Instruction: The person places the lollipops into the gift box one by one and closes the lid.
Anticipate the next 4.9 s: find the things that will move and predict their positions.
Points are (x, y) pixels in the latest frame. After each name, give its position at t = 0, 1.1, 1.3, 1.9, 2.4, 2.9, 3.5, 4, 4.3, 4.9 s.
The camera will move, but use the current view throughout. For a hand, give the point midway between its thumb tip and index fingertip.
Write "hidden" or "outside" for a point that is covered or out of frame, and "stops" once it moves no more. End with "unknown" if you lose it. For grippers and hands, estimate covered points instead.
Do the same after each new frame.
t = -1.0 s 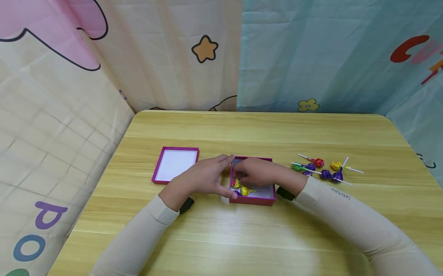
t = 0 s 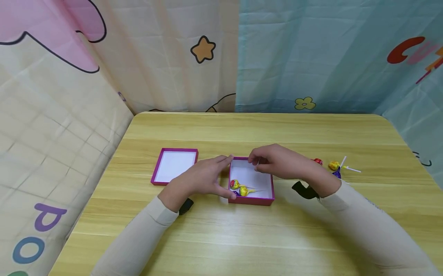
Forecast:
purple lollipop: (305, 174) (305, 174) (305, 174) (304, 176) (305, 177) (304, 178) (298, 176) (298, 172) (294, 168) (278, 165)
right hand: (251, 169) (300, 168) (302, 171) (304, 176) (303, 179) (302, 181) (296, 180) (296, 175) (294, 172) (276, 167)

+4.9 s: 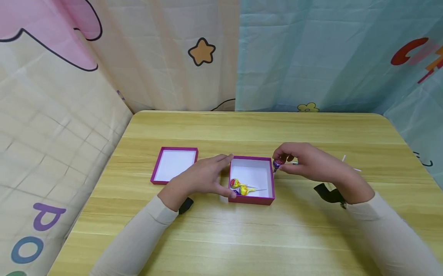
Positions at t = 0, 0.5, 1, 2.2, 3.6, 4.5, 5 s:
purple lollipop: (278, 163) (261, 163) (247, 163) (242, 175) (242, 178) stops
right hand: (276, 166) (259, 166) (245, 166) (238, 179) (238, 180) (268, 164) (289, 160)

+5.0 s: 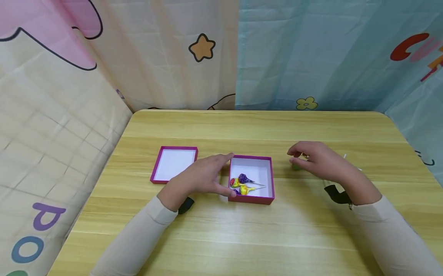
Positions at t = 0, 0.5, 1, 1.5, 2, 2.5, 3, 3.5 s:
green lollipop: (296, 166) (296, 165) (296, 165) (295, 167) (296, 167) (297, 166) (292, 163) (281, 159)
right hand: (288, 160) (297, 167) (299, 168) (296, 168) (295, 170) (296, 170) (291, 166) (280, 162)

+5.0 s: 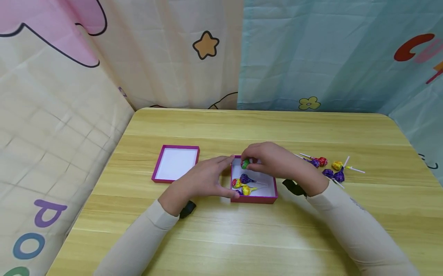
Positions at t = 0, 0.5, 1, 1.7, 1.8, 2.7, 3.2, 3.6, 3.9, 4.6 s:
green lollipop: (246, 163) (239, 168) (238, 170) stops
right hand: (243, 167) (236, 171) (235, 173) (235, 174) (235, 175) (246, 164) (268, 158) (284, 157) (294, 158) (309, 161)

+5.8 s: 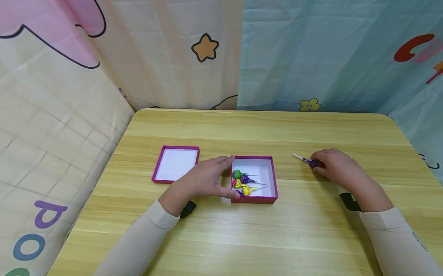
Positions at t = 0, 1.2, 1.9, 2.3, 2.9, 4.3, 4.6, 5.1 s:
purple lollipop: (314, 163) (311, 163) (302, 167) (298, 169) (295, 169) (271, 163) (263, 162) (250, 162)
right hand: (312, 167) (309, 167) (301, 170) (297, 173) (294, 173) (270, 166) (261, 165) (248, 164)

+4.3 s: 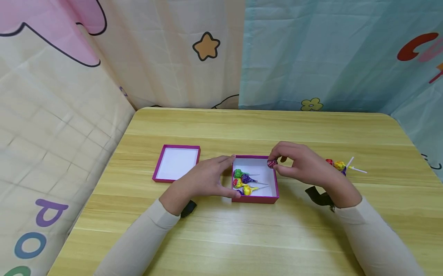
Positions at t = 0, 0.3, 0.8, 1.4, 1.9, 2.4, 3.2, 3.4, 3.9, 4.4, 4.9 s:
purple lollipop: (272, 163) (264, 162) (251, 162) (246, 167) stops
right hand: (271, 166) (262, 165) (248, 164) (241, 171) (241, 173) (241, 173) (246, 173) (250, 174) (251, 176) (251, 173) (270, 163)

